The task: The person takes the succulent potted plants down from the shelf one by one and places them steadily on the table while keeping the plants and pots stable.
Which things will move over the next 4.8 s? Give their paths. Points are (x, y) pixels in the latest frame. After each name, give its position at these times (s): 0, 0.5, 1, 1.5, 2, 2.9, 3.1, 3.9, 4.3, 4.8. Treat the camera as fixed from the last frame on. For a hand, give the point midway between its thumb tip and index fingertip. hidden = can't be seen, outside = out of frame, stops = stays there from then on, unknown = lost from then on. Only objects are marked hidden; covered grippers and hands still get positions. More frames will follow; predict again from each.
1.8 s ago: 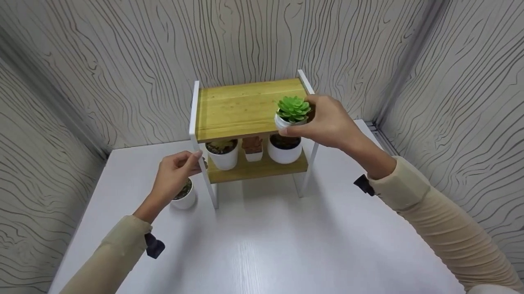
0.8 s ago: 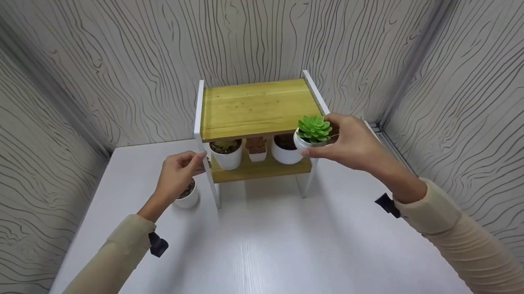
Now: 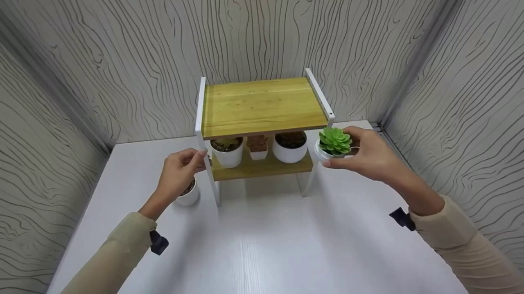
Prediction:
bright green succulent in small round white pot: (333, 145) (342, 148) (354, 149) (354, 151) (350, 153) (349, 157) (349, 159) (347, 163) (343, 165) (341, 167)
right hand: (333, 159) (344, 161) (353, 161) (356, 163) (352, 162) (353, 166) (352, 168) (352, 172) (348, 174) (346, 176)

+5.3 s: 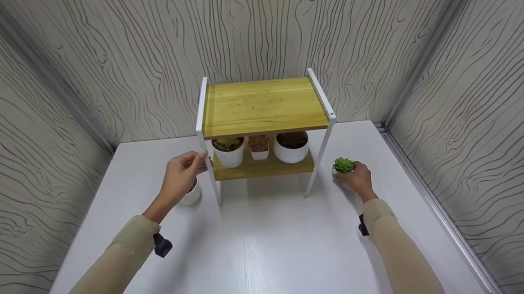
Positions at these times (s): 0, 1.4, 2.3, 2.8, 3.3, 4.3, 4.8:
left hand: (215, 164) (215, 164) (215, 165) (213, 166) (212, 175) (230, 183) (230, 174)
right hand: (348, 177) (354, 175) (361, 170) (363, 166) (358, 160) (341, 158) (337, 153)

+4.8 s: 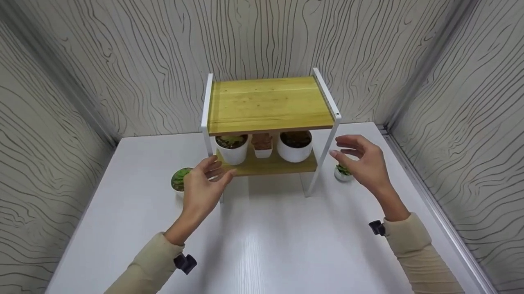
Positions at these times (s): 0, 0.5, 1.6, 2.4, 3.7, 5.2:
left hand: (233, 172) (240, 166) (241, 152) (240, 143) (245, 138) (243, 144)
right hand: (341, 153) (338, 152) (333, 153) (329, 154) (331, 149) (332, 149)

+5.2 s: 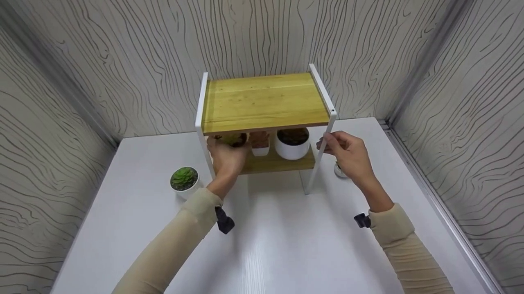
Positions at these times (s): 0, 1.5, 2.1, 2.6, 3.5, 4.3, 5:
yellow-green succulent in white pot with pebbles: (232, 143) (236, 148) (240, 161) (244, 168) (236, 175) (228, 178) (221, 182)
left hand: (240, 142) (244, 152) (251, 166) (255, 175) (246, 181) (237, 183) (231, 188)

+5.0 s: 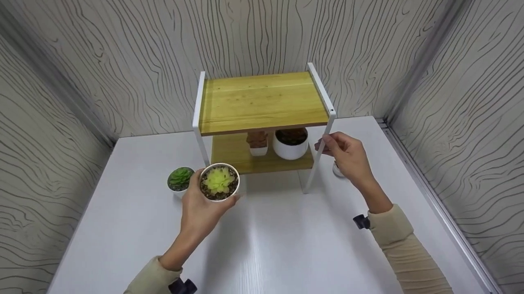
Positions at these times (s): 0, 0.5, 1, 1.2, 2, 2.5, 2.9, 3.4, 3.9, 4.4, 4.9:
yellow-green succulent in white pot with pebbles: (219, 183) (212, 187) (203, 192) (201, 196) (187, 201) (180, 203) (179, 205) (179, 206) stops
left hand: (230, 189) (221, 193) (213, 198) (210, 200) (196, 207) (189, 209) (187, 210) (187, 213) (186, 214) stops

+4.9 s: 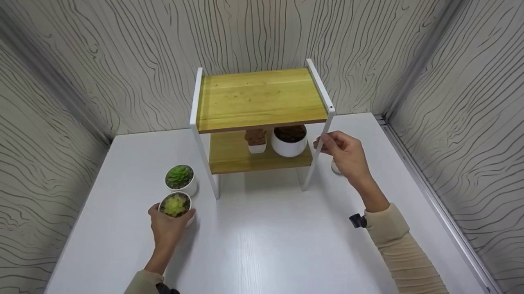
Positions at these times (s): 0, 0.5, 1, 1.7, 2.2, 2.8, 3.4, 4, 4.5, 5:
left hand: (182, 214) (182, 214) (182, 214) (181, 215) (179, 214) (188, 214) (197, 215) (209, 210) (214, 202) (222, 198)

